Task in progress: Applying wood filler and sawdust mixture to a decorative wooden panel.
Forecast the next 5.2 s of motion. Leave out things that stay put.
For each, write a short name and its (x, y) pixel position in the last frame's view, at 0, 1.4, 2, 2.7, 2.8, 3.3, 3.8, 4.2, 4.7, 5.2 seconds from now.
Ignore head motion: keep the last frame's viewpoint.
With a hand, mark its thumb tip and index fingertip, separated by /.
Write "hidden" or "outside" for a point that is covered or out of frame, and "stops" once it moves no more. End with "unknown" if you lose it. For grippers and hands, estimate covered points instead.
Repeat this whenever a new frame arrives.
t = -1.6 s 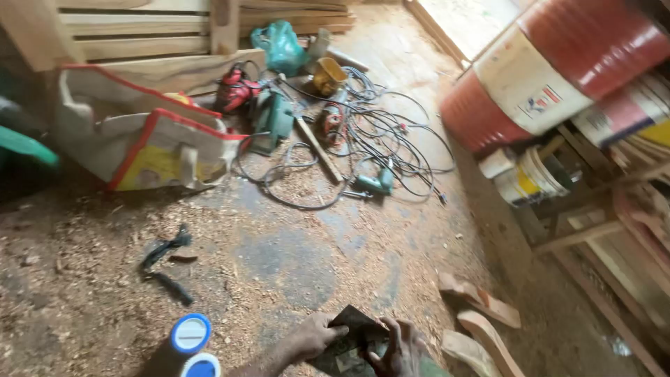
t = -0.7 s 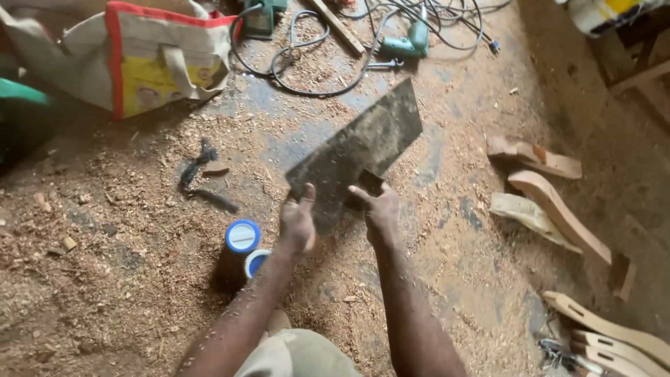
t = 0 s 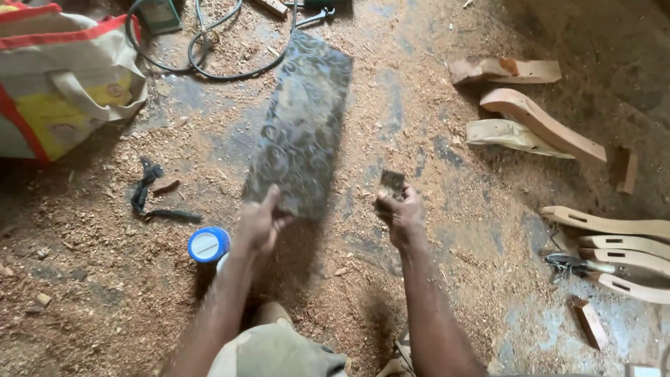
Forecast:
dark floral-patterned panel: (299, 126) (351, 182) (356, 174) (342, 151) (340, 150) (356, 182) (357, 165) (323, 137) (302, 202) (303, 196)
small metal scraper blade: (392, 186) hidden (358, 184) hidden hidden hidden hidden (363, 227) hidden hidden
left hand: (274, 186)/(287, 194) (300, 238)/(308, 226) (306, 236)/(314, 222) (292, 214)/(299, 198) (289, 215)/(294, 199) (301, 237)/(312, 223) (289, 227)/(302, 210) (256, 198)/(271, 183) (235, 211)/(246, 211) (234, 205)/(250, 198)
right hand: (379, 197)/(392, 184) (342, 179)/(341, 181) (367, 185)/(353, 181) (375, 209)/(356, 206) (364, 238)/(350, 245) (350, 177)/(346, 157) (383, 174)/(371, 170) (374, 239)/(366, 224) (353, 173)/(347, 152) (333, 175)/(326, 153)

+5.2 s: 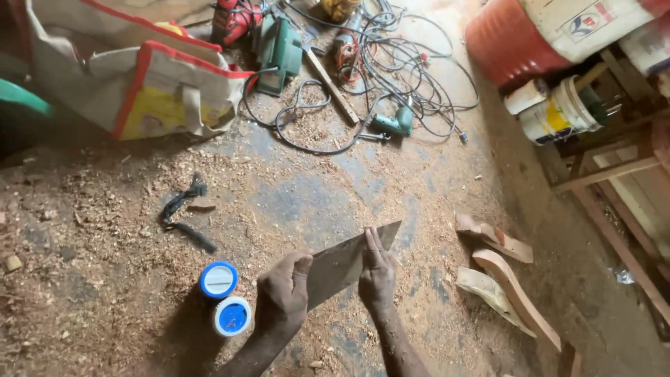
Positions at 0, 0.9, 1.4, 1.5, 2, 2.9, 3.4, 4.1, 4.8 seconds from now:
dark floral-patterned panel: (339, 264) (353, 263) (356, 267) (367, 262) (401, 268) (412, 281) stops
small metal scraper blade: hidden (411, 237) (396, 261) (418, 279) (450, 330) (339, 324) (441, 299) stops
white adhesive jar with blue label: (232, 316) (232, 316) (232, 316) (232, 316) (232, 316) (241, 328) (294, 353) (356, 348) outside
white lid with blue center: (232, 316) (232, 316) (232, 316) (232, 316) (232, 316) (247, 324) (306, 350) (381, 356) outside
left hand: (305, 258)/(310, 254) (310, 257)/(311, 254) (309, 252)/(310, 250) (303, 247)/(301, 241) (341, 309)/(337, 307) (274, 340)/(237, 317) (323, 375)/(305, 325) (372, 375)/(387, 331) outside
right hand: (370, 253)/(370, 231) (423, 240)/(414, 243) (399, 265)/(399, 269) (423, 281)/(420, 281) (450, 336)/(453, 334) (351, 315)/(348, 327) (420, 304)/(418, 317) (377, 362)/(387, 355) outside

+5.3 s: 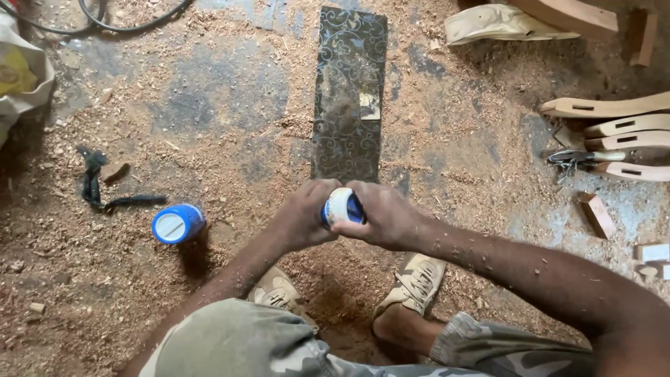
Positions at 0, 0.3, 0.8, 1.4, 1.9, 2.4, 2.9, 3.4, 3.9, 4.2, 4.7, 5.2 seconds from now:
small metal scraper blade: (365, 105) (365, 105) (365, 105) (377, 91) (412, 99) (428, 115) (429, 130) (432, 123) (429, 129) (427, 131) (426, 127) (422, 124)
white adhesive jar with blue label: (330, 212) (310, 201) (234, 168) (291, 96) (310, 114) (314, 110) (310, 109) (311, 108) (311, 112) (313, 111) (311, 110) (312, 105)
white lid with blue center: (344, 208) (395, 151) (425, 130) (432, 134) stops
left hand: (344, 228)/(341, 190) (324, 230)/(327, 180) (267, 199)/(256, 117) (308, 122)/(316, 70) (313, 129)/(336, 89) (317, 126)/(346, 91) (315, 126)/(350, 89) (325, 129)/(357, 94) (323, 135)/(357, 95) (325, 132)/(359, 95) (323, 131)/(356, 95) (330, 130)/(359, 89)
right hand: (339, 231)/(351, 201) (388, 180)/(392, 131) (409, 134)/(436, 110) (354, 107)/(386, 101) (387, 118)/(385, 118) (392, 132)/(399, 123) (390, 134)/(392, 122) (392, 132)/(395, 123) (387, 136)/(388, 131) (388, 135)/(386, 131) (387, 135)/(384, 132) (382, 130)/(381, 127)

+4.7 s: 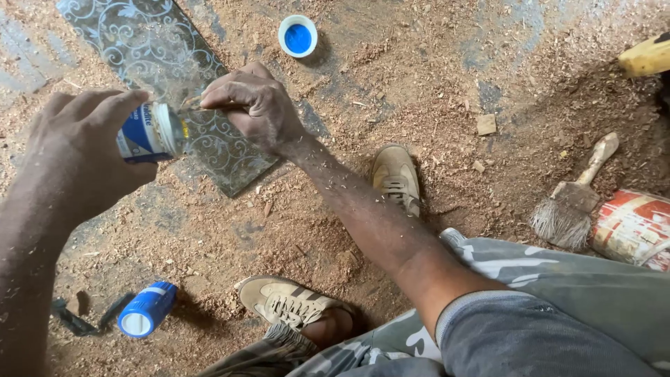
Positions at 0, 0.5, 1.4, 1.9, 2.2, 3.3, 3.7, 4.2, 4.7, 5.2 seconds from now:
small metal scraper blade: (196, 104) (186, 107) (186, 119) (228, 127) (237, 130) (206, 78) (237, 102) (286, 206) (257, 196) (257, 116)
white adhesive jar with blue label: (148, 132) (137, 129) (124, 112) (38, 133) (50, 189) (61, 206) (92, 199) (96, 162) (137, 146) (158, 143)
left hand: (147, 173)/(135, 98) (147, 169)/(123, 95) (156, 153)/(91, 87) (102, 164)/outside (107, 207)/(15, 165) (111, 227)/(41, 183) (136, 225)/(63, 172) (133, 202)/(71, 131) (161, 185)/(118, 109) (163, 179)/(150, 107)
right hand: (221, 106)/(208, 111) (205, 109)/(197, 111) (207, 115)/(198, 118) (239, 143)/(228, 137) (258, 151)/(239, 141) (209, 72)/(206, 55) (238, 105)/(235, 86) (291, 202)/(295, 201) (265, 198)/(266, 195) (270, 127)/(260, 113)

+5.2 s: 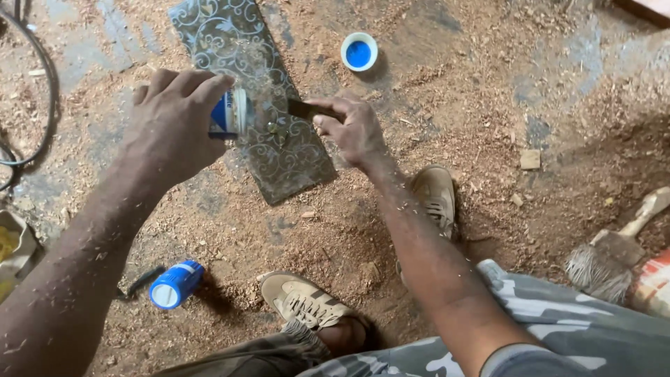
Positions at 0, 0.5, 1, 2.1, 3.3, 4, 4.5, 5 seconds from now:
small metal scraper blade: (308, 110) (298, 102) (272, 98) (274, 120) (292, 97) stops
white adhesive jar with blue label: (226, 113) (243, 115) (242, 108) (198, 91) (167, 218) (209, 242) (236, 252) (240, 263)
white lid with blue center: (359, 52) (359, 52) (359, 52) (359, 52) hidden (223, 206) (237, 235) (246, 242)
left hand: (222, 145)/(228, 80) (225, 146)/(239, 86) (220, 147)/(231, 75) (229, 128)/(184, 63) (215, 234)/(187, 183) (228, 259)/(231, 208) (227, 253)/(259, 223) (248, 278)/(261, 244)
right hand: (321, 119)/(314, 105) (318, 112)/(307, 103) (297, 110)/(287, 102) (298, 116)/(275, 120) (335, 71)/(334, 34) (230, 223)/(237, 197) (250, 261)/(209, 226) (255, 270)/(222, 235)

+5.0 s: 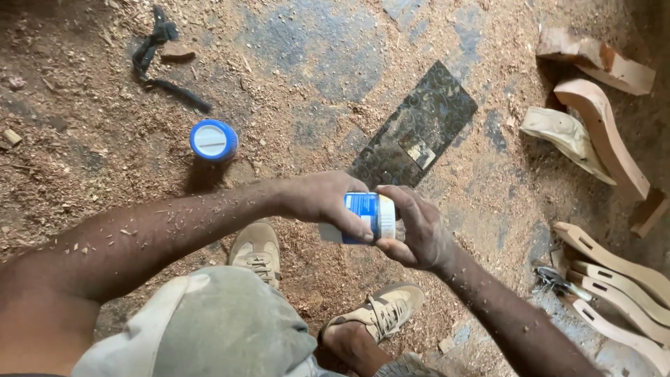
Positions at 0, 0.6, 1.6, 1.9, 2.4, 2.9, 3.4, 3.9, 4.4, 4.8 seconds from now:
small metal scraper blade: (418, 153) (418, 153) (418, 153) (418, 153) (418, 153) (418, 153) (418, 153) (421, 162) (424, 172) (436, 168)
white adhesive jar with blue label: (354, 218) (360, 177) (279, 22) outside stops
white lid with blue center: (386, 218) (365, 177) hidden hidden hidden hidden hidden hidden outside outside
blue adhesive jar: (216, 141) (216, 141) (216, 141) (218, 147) (254, 197) (282, 244) (281, 205) (274, 189) (324, 160) (395, 182)
blue lid with white center: (210, 139) (210, 139) (210, 139) (212, 146) (266, 194) (307, 236) (301, 200) (330, 87) (309, 82) (309, 82)
left hand: (364, 240)/(361, 220) (354, 171)/(366, 155) unknown
right hand: (377, 242)/(379, 192) (384, 150)/(347, 163) (289, 125)/(291, 118) (202, 171)/(215, 111) (253, 218)/(285, 188) (344, 247)/(302, 294) (303, 231)/(300, 190) (327, 111)/(349, 66) (436, 189)/(447, 179) (440, 185)/(458, 179)

